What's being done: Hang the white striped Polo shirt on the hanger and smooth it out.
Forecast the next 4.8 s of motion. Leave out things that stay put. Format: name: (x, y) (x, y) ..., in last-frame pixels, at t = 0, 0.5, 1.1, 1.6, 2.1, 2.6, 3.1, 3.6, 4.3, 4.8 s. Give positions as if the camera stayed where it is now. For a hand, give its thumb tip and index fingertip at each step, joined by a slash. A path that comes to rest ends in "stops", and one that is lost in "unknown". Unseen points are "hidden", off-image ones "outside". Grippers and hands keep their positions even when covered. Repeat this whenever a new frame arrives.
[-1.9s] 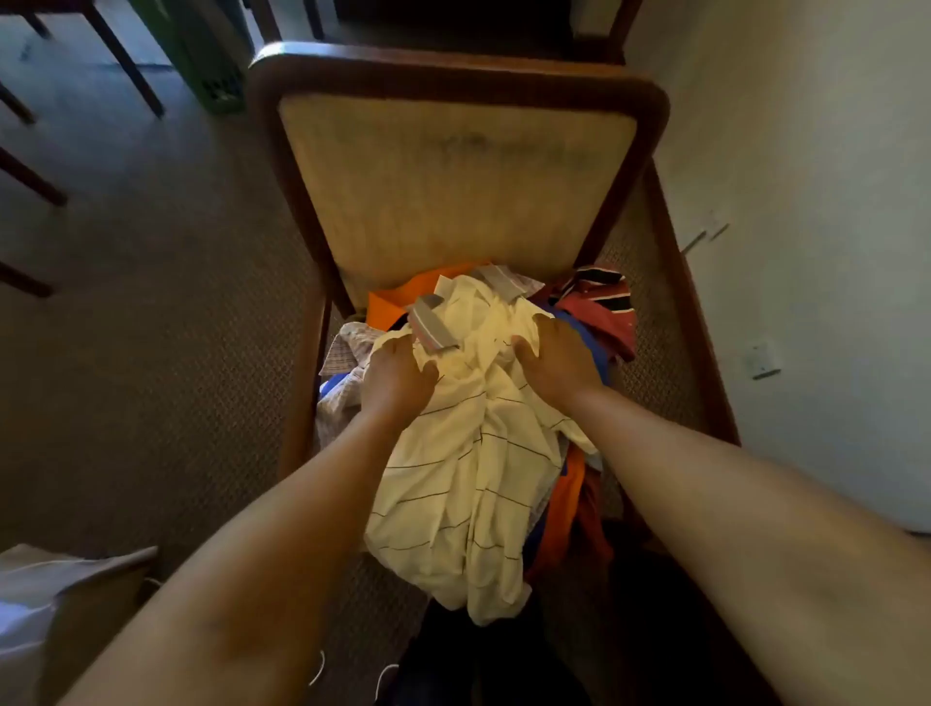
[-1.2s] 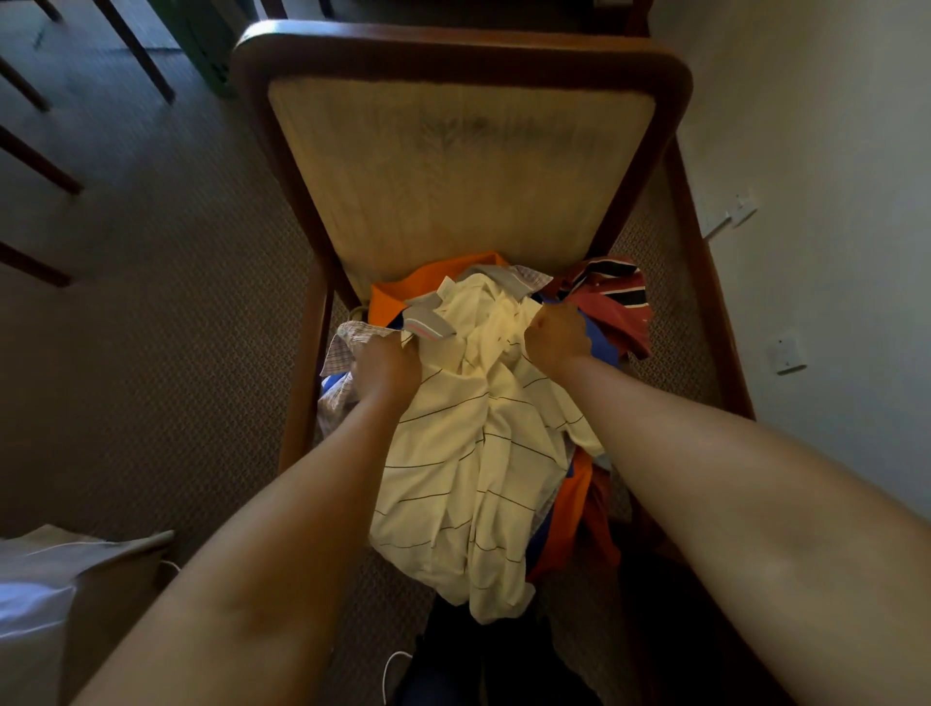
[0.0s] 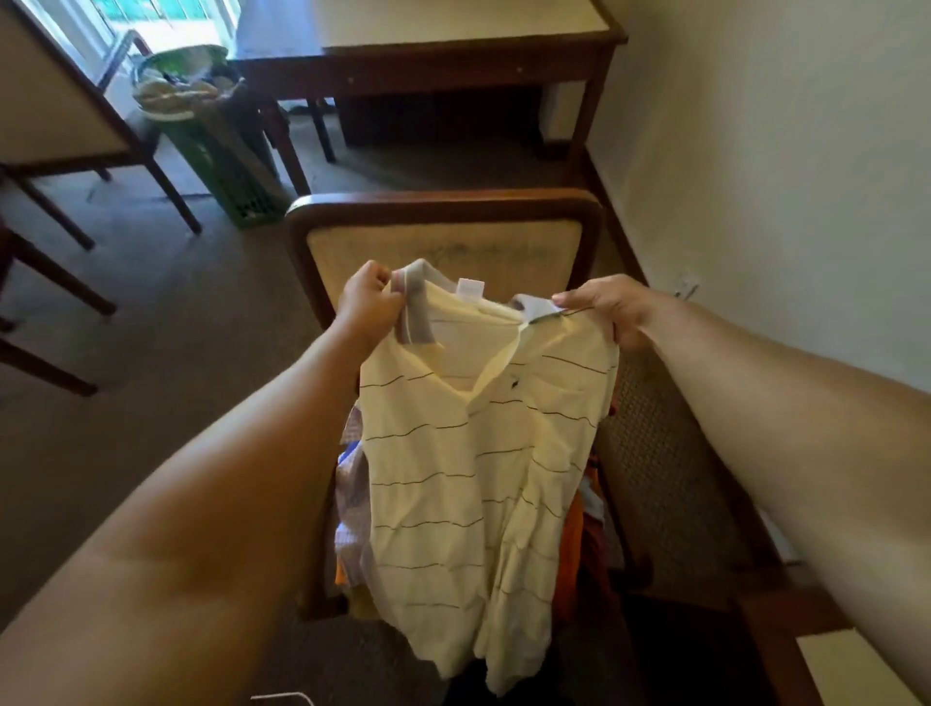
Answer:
white striped polo shirt: (473, 466) (514, 480) outside outside outside outside outside outside stops
left hand: (400, 288)/(398, 282) (512, 293)/(511, 313) outside outside outside outside outside outside unknown
right hand: (539, 302)/(554, 311) (729, 352)/(726, 353) outside unknown

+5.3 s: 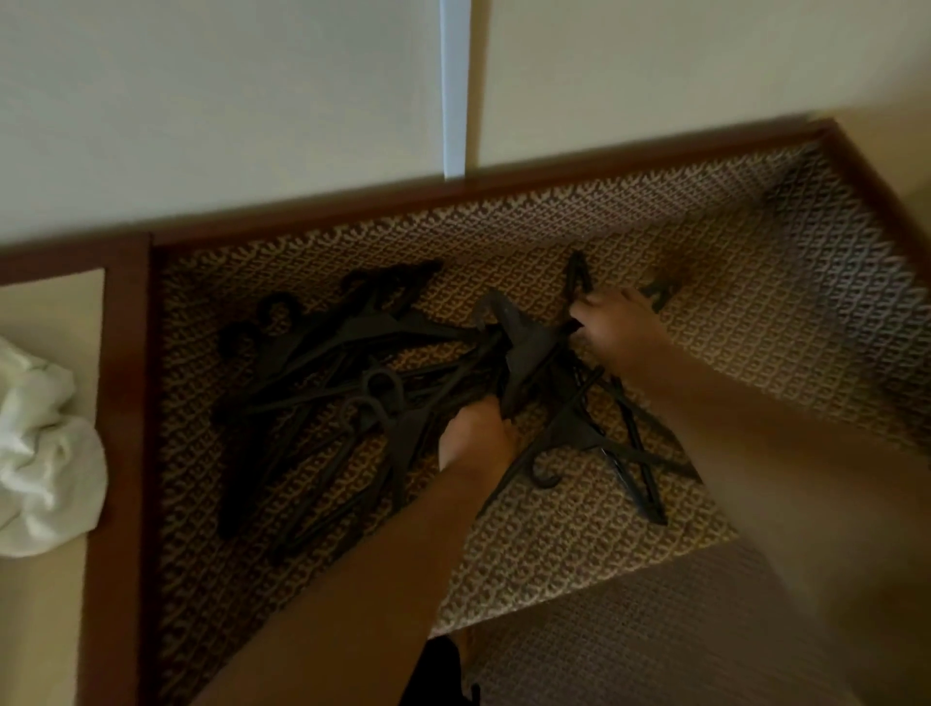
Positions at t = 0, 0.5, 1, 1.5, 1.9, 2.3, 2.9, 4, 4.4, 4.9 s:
white striped polo shirt: (44, 459) (44, 459) (44, 459) (44, 459) (44, 459) (64, 567) (24, 578) (64, 571) (50, 567) (60, 570)
black plastic hanger: (541, 361) (304, 362) outside outside outside outside outside outside outside outside
left hand: (505, 414)/(490, 402) (190, 397)/(199, 385) outside outside outside outside outside outside outside outside
right hand: (582, 326)/(576, 309) (389, 337)/(389, 309) outside outside outside outside outside outside outside outside

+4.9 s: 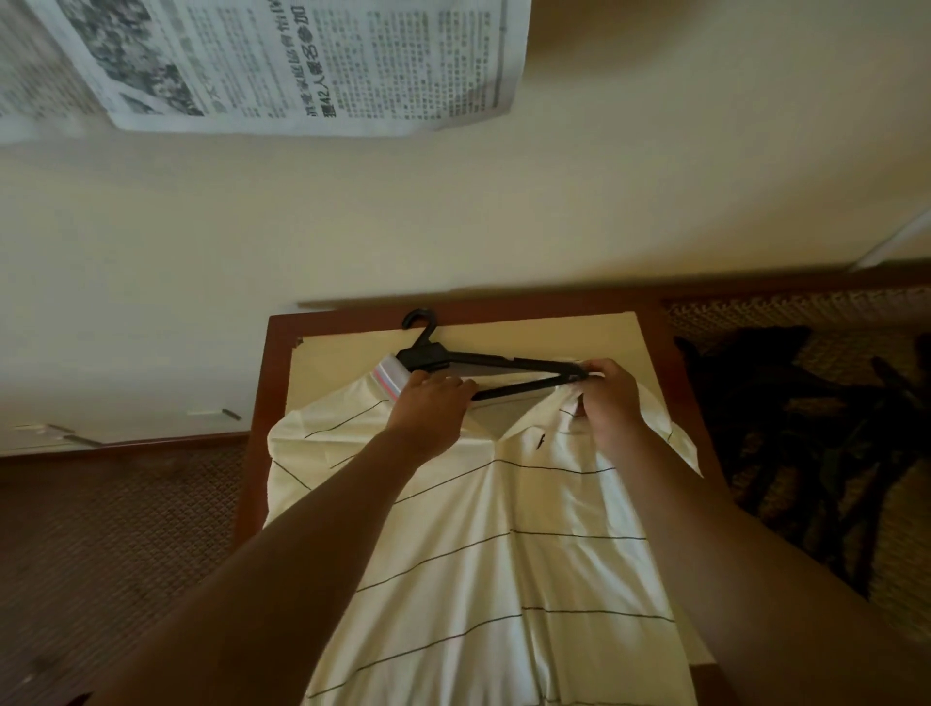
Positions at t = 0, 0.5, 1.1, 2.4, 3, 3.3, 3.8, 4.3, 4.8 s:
black plastic hanger: (426, 361) (423, 366) (444, 350) stops
left hand: (462, 395)/(470, 384) (448, 413)/(463, 394) (486, 391)/(484, 381) (460, 405)/(465, 406) (467, 419)/(478, 422) (466, 420)/(477, 422) (462, 416)/(472, 413) (457, 420)/(468, 419) (464, 424)/(469, 414)
right hand: (586, 385)/(576, 370) (595, 371)/(589, 371) (520, 338)/(525, 337) (489, 396)/(490, 407) (481, 405)/(477, 411) (481, 409)/(474, 413) (475, 412)/(473, 409) stops

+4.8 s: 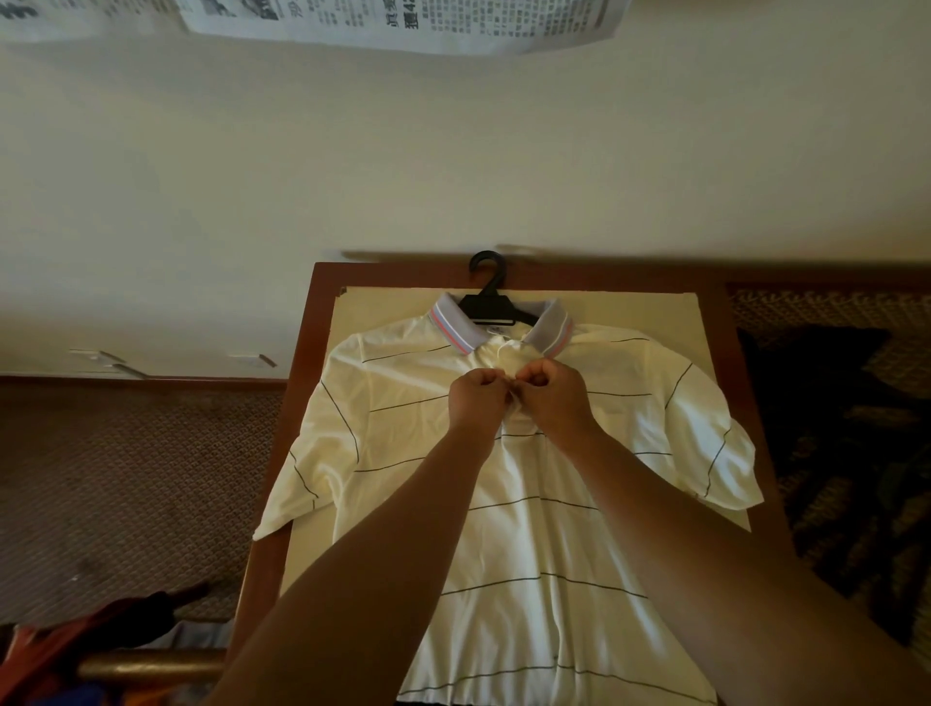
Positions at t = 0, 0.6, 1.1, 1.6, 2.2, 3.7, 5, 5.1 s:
left hand: (503, 390)/(509, 381) (512, 391)/(520, 385) (510, 380)/(506, 384) (478, 347)/(486, 336) (495, 338)/(496, 343) (496, 346)/(503, 348) stops
right hand: (511, 383)/(516, 380) (529, 387)/(523, 385) (538, 386)/(526, 387) (521, 340)/(558, 332) (533, 338)/(525, 353) (515, 348)/(504, 353) (513, 354)/(510, 355) (521, 355)/(514, 358)

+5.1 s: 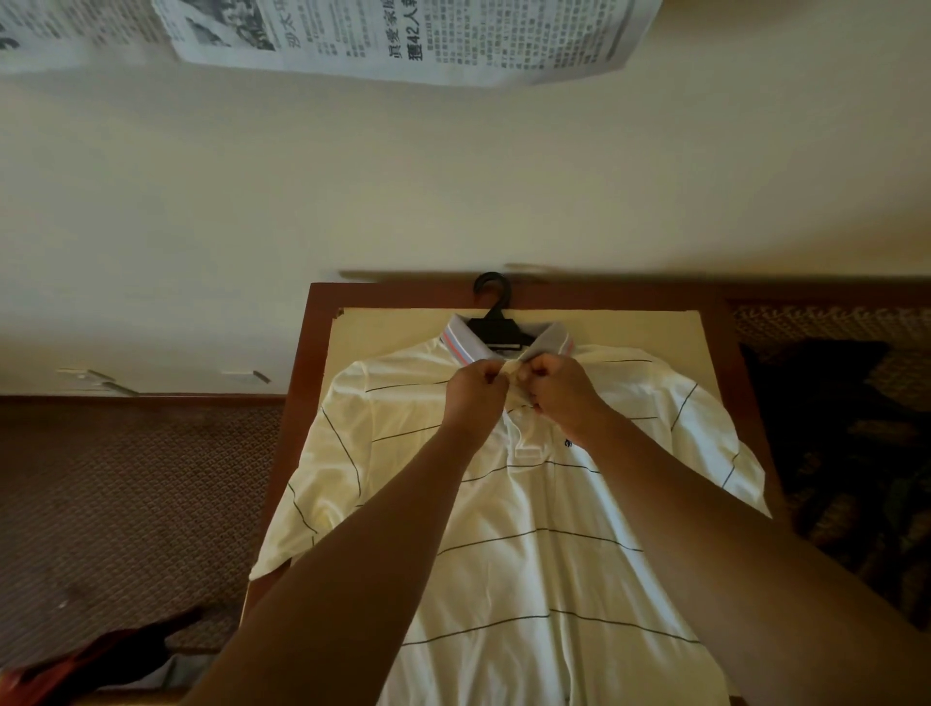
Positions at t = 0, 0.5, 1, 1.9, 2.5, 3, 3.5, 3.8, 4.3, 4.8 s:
white striped polo shirt: (531, 530) (526, 529) (517, 534) (535, 535) (536, 546) (542, 563) (520, 567) stops
black plastic hanger: (495, 330) (495, 330) (489, 339) (517, 337) stops
left hand: (501, 377)/(513, 374) (492, 374)/(501, 379) (478, 421)/(449, 374) (549, 419)/(542, 371) (631, 445)/(618, 395) (637, 504)/(606, 451) (621, 585)/(592, 522) (612, 592)/(585, 524) (543, 668)/(507, 585) (412, 686)/(387, 601)
right hand: (524, 379)/(518, 383) (537, 357)/(535, 366) (502, 354)/(485, 313) (645, 417)/(639, 398) (775, 450)/(773, 426) (756, 524)/(740, 522) (687, 602)/(693, 615) (792, 609)/(791, 603) (725, 622)/(747, 586) (573, 653)/(597, 599)

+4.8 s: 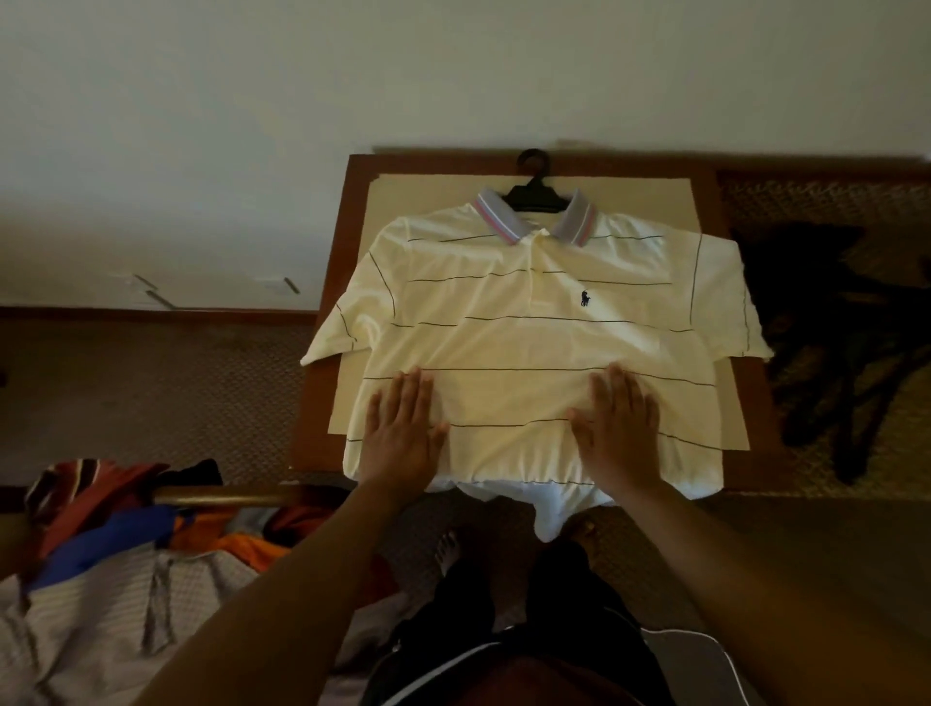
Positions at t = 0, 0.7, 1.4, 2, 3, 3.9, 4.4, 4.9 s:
white striped polo shirt: (531, 371) (531, 371) (517, 356) (512, 358) (501, 352) (532, 362) (535, 355) (539, 345)
black plastic hanger: (534, 198) (534, 198) (534, 198) (534, 198) (534, 198) (534, 198) (520, 185) (529, 189)
left hand: (445, 419)/(423, 371) (354, 361)/(326, 350) (246, 304)/(272, 316) (289, 304)/(302, 305) (268, 271)/(275, 256) (525, 241)/(492, 211) (535, 256)/(496, 221) (485, 193)/(472, 179)
right hand: (571, 409)/(592, 387) (479, 383)/(501, 356) (371, 269)/(391, 242) (366, 264)/(389, 241) (380, 268)/(397, 236) (540, 208)/(553, 185) (530, 190)/(524, 163) (588, 191)/(586, 178)

